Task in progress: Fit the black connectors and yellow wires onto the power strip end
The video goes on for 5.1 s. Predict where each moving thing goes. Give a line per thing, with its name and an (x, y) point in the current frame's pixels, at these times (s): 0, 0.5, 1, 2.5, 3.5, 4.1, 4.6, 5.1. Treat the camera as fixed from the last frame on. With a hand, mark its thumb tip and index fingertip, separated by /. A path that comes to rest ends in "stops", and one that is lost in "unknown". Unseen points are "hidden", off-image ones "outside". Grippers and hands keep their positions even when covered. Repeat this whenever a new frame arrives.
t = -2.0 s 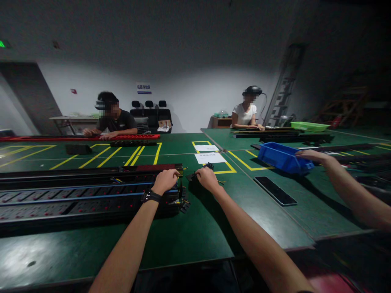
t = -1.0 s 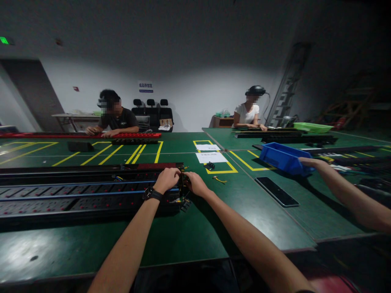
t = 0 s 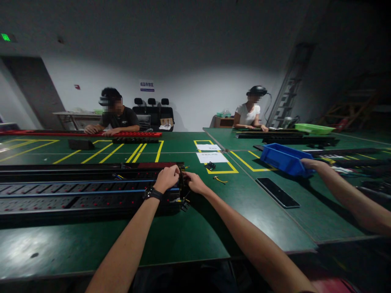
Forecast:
black plastic connector: (211, 166) (211, 166) (211, 166) (211, 166) (210, 164) (191, 166) (187, 168) (188, 168)
short yellow wire: (221, 180) (221, 180) (213, 177) (186, 168) (190, 173) stops
right hand: (189, 183)/(177, 174) (189, 182)/(179, 174) (214, 176)/(215, 173) (189, 167)/(190, 165) (212, 165)/(212, 164) (194, 167)/(193, 164) (189, 169)/(189, 167) unknown

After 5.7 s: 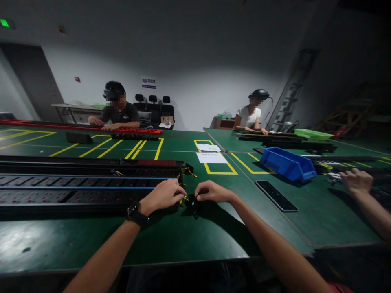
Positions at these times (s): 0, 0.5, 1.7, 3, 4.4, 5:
black plastic connector: (194, 201) (214, 178) stops
short yellow wire: hidden hidden hidden (181, 194) (221, 177) (225, 179)
left hand: (183, 195)/(186, 197) (182, 194)/(181, 197) (181, 200)/(178, 201) (184, 197)/(175, 195) (182, 199)/(179, 199) (182, 200)/(177, 203)
right hand: (197, 199)/(196, 198) (219, 178)/(223, 181) (188, 202)/(186, 197) (189, 199)/(177, 199) (226, 179)/(222, 175) (188, 196)/(185, 196)

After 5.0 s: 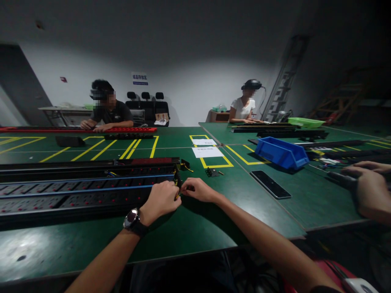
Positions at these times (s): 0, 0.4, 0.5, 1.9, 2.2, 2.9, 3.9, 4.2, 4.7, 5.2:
black plastic connector: (177, 177) (178, 178) (179, 179) (222, 166) (222, 167) stops
black plastic connector: (185, 164) (185, 164) (185, 164) (185, 164) (185, 164) (185, 164) (185, 164) (185, 164) (182, 166) (192, 162)
short yellow wire: hidden hidden hidden (177, 173) (185, 178) (185, 185) hidden hidden hidden hidden
left hand: (178, 196)/(174, 199) (174, 182)/(172, 184) (172, 180)/(174, 179) (176, 173)/(178, 174) (183, 177)/(186, 178) (186, 181)/(186, 182) (164, 176)/(163, 178) stops
right hand: (185, 192)/(181, 192) (183, 187)/(175, 179) (182, 186)/(177, 180) (227, 164)/(227, 163) unknown

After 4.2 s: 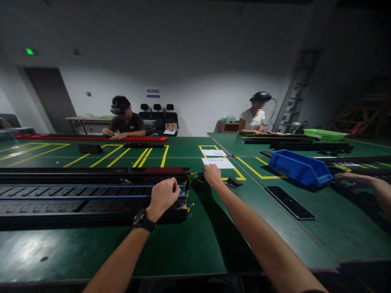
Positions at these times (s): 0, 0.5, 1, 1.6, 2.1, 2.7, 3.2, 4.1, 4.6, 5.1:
black plastic connector: (234, 182) (234, 182) (234, 182) (234, 182) (234, 182) (225, 168) (224, 175) (219, 177) (217, 178) (216, 178)
black plastic connector: (200, 177) (195, 176) (204, 173) hidden hidden (207, 173) stops
left hand: (176, 186)/(175, 188) (176, 187)/(175, 189) (176, 187)/(175, 190) (180, 180)/(182, 181) (185, 180)/(185, 181) (186, 179)/(186, 181) (208, 196)/(206, 198) (181, 183)/(180, 186) (184, 187)/(182, 192) (187, 190)/(185, 194)
right hand: (208, 170)/(206, 171) (196, 176)/(199, 178) (211, 177)/(209, 178) (192, 178)/(195, 183) (198, 176)/(199, 182) (230, 166)/(230, 171) (227, 173)/(228, 178) (222, 175)/(220, 177) (222, 179)/(219, 180) (223, 180)/(218, 182)

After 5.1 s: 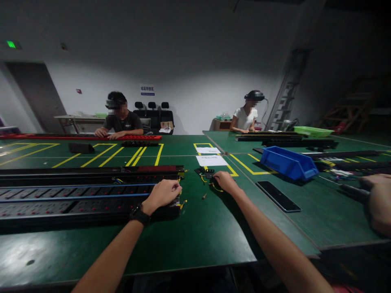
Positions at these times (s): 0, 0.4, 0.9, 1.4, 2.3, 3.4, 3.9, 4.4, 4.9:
black plastic connector: (217, 184) (217, 184) (221, 183) (221, 182) hidden hidden (227, 178) stops
yellow-green wire: (217, 189) (217, 189) (217, 189) (217, 189) (217, 189) (211, 185) (204, 181) (186, 186) (185, 185)
left hand: (181, 188)/(178, 192) (181, 188)/(178, 194) (180, 188)/(178, 193) (180, 188)/(178, 193) (177, 186)/(178, 190) (178, 186)/(177, 190) (180, 184)/(180, 186) (185, 188)/(185, 188) (184, 190)/(185, 190)
right hand: (217, 177)/(212, 179) (224, 168)/(221, 166) (227, 176)/(226, 177) (225, 179)/(223, 179) (215, 177)/(215, 179) (212, 187)/(208, 187) (201, 179)/(197, 177) (188, 187)/(186, 186) (189, 188)/(185, 182)

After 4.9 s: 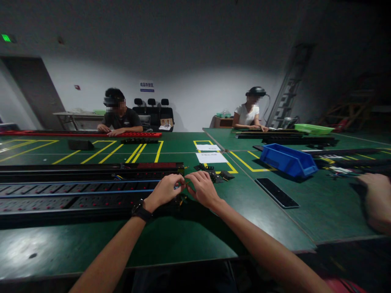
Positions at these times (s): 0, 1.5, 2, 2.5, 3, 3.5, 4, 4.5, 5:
left hand: (183, 186)/(184, 187) (178, 181)/(178, 182) (177, 182)/(176, 183) (178, 182)/(177, 184) stops
right hand: (188, 185)/(185, 178) (194, 180)/(193, 175) (195, 183)/(193, 182) (195, 184)/(193, 184) (195, 184)/(193, 185) (195, 185)/(193, 186) (193, 184)/(191, 178) (190, 183)/(189, 182) (190, 183)/(189, 183)

